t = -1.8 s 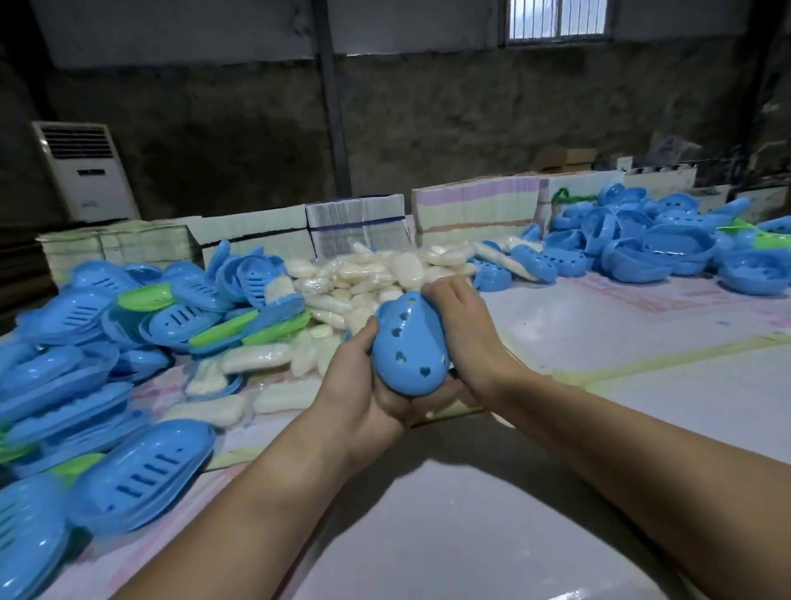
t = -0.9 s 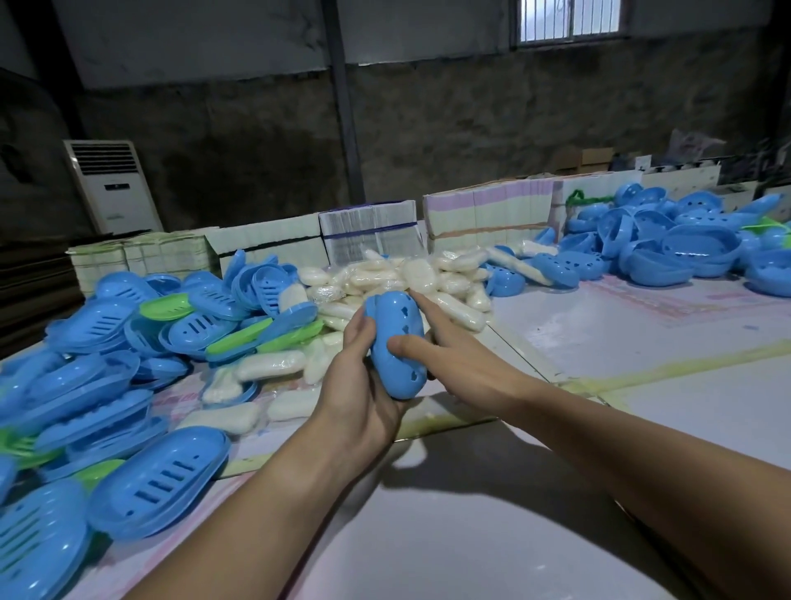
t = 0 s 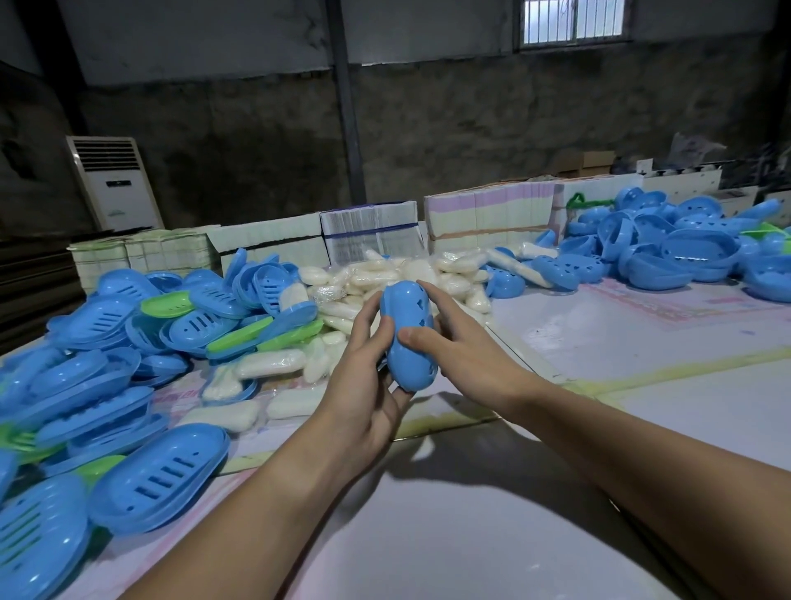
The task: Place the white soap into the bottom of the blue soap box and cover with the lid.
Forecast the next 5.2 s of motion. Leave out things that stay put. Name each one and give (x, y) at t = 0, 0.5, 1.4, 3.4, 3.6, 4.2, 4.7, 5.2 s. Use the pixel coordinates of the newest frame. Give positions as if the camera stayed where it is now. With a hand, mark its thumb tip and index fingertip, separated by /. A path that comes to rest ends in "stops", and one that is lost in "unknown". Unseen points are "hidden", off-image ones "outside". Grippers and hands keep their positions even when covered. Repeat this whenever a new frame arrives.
blue slotted soap box base: (391, 338) (400, 335) (397, 360) outside outside outside outside hidden
blue perforated soap box lid: (412, 334) (422, 330) (415, 358) outside outside outside outside hidden
left hand: (393, 313)/(394, 285) (408, 312)/(402, 280) (409, 379)/(405, 310) (404, 337)/(397, 314) unknown
right hand: (402, 327)/(410, 275) (411, 323)/(411, 270) (413, 391)/(392, 311) outside unknown

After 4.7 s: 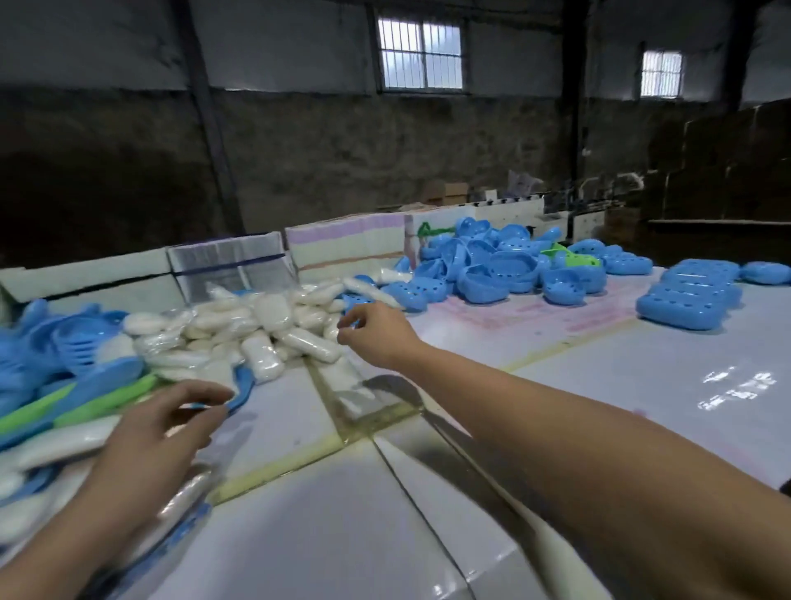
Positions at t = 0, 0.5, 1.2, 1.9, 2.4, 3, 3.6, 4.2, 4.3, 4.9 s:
blue slotted soap box base: hidden hidden hidden hidden (67, 408) (81, 402) (109, 402) (194, 411) (194, 409) (166, 413)
wrapped white soap bar: (167, 510) (167, 510) (167, 510) (167, 510) (167, 510) (173, 500) (226, 376) (203, 379) (203, 383) (167, 397)
left hand: (222, 405)/(233, 392) (184, 427)/(202, 420) outside outside (7, 370)/(12, 370) (12, 365)/(95, 369) (70, 363)/(114, 373) (160, 367)/(173, 359) (158, 365)/(173, 357) (91, 367)/(129, 357)
right hand: (337, 335)/(335, 332) (256, 404)/(236, 401) (236, 424)/(217, 429) (232, 431)/(213, 438) (233, 428)/(212, 434) (176, 530)/(144, 480) (235, 373)/(215, 362) (198, 389)/(184, 368) (190, 397)/(178, 390) (173, 427)/(169, 404)

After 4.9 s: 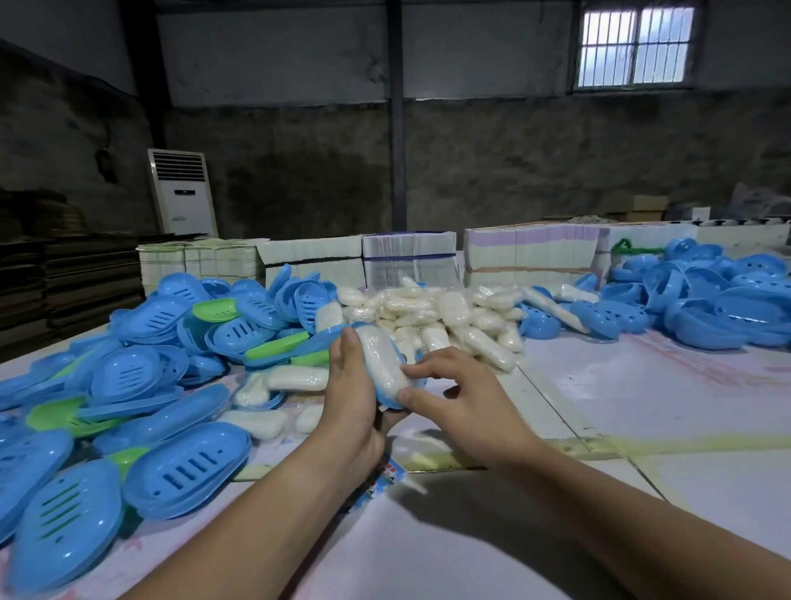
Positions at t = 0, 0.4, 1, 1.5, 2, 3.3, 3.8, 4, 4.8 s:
blue slotted soap box base: (386, 377) (397, 375) (409, 384) (411, 386) (413, 388) (389, 376) (393, 383) (393, 382) (400, 378)
wrapped white soap bar: (382, 364) (393, 364) (410, 375) (412, 378) (414, 381) (391, 365) hidden hidden hidden
blue perforated soap box lid: (595, 319) (595, 319) (595, 319) (595, 319) (593, 309) (435, 356) (413, 379) (414, 376) (418, 372)
left hand: (346, 325)/(365, 323) (362, 326)/(410, 346) (419, 367)/(414, 337) unknown
right hand: (396, 392)/(395, 371) (428, 363)/(418, 359) (587, 358)/(596, 336) (586, 335)/(586, 320) (584, 306)/(591, 296) (431, 359)/(445, 344) (405, 400)/(423, 322) stops

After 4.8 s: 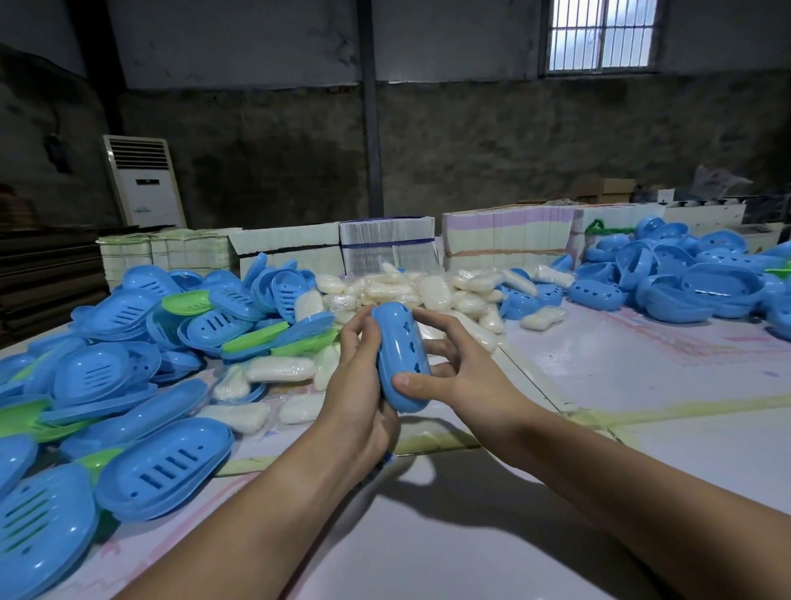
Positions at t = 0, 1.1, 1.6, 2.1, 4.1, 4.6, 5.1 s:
blue slotted soap box base: (384, 362) (381, 345) (379, 345) (384, 349) hidden outside outside
blue perforated soap box lid: (403, 355) (402, 339) (400, 339) (403, 344) hidden outside outside
left hand: (372, 312)/(383, 299) (368, 301)/(380, 281) stops
right hand: (391, 383)/(406, 309) (391, 377)/(409, 295) (391, 372)/(407, 293) (397, 368)/(406, 300) unknown

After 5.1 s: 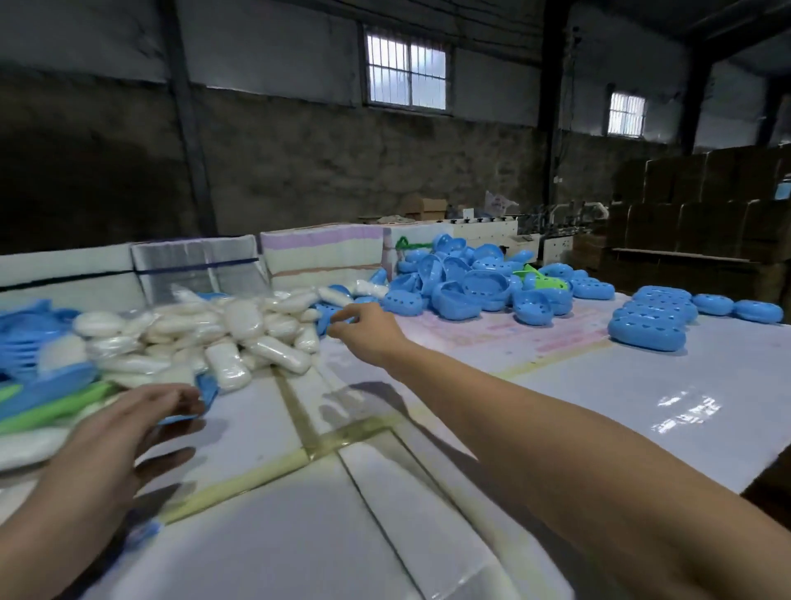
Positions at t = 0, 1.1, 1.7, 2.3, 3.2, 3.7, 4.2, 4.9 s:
blue slotted soap box base: (52, 387) hidden (159, 391) (156, 400) (142, 420) (155, 423) (154, 424) (167, 413)
wrapped white soap bar: (277, 354) (277, 354) (277, 354) (269, 353) (141, 402) (139, 403) (136, 403) (152, 405)

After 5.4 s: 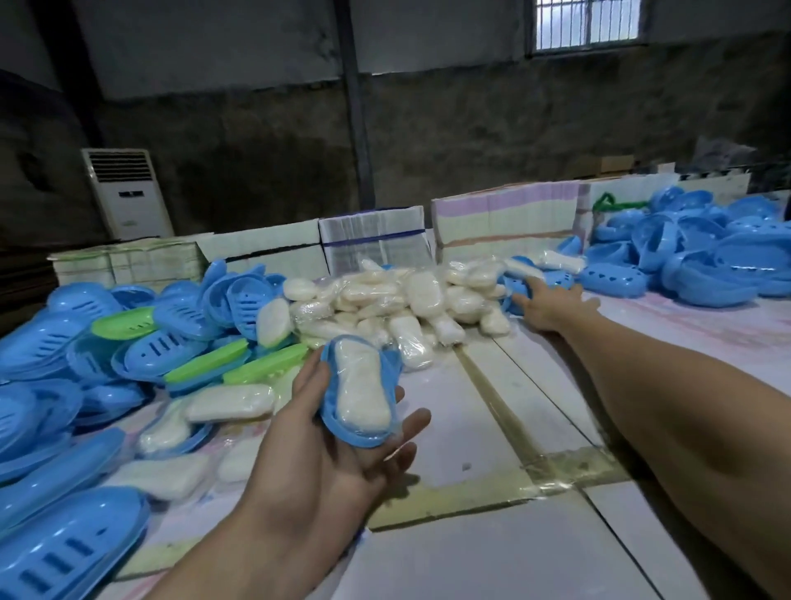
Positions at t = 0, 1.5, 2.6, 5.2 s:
blue slotted soap box base: (361, 393) (277, 401) (322, 414) outside
blue perforated soap box lid: (522, 294) (326, 408) (356, 388) outside
left hand: (340, 348)/(376, 338) (339, 358)/(331, 331) (376, 375)/(354, 315) (395, 387)/(419, 380)
right hand: (517, 295)/(529, 283) (356, 411)/(349, 334) (382, 366)/(383, 316) (632, 312)/(618, 300)

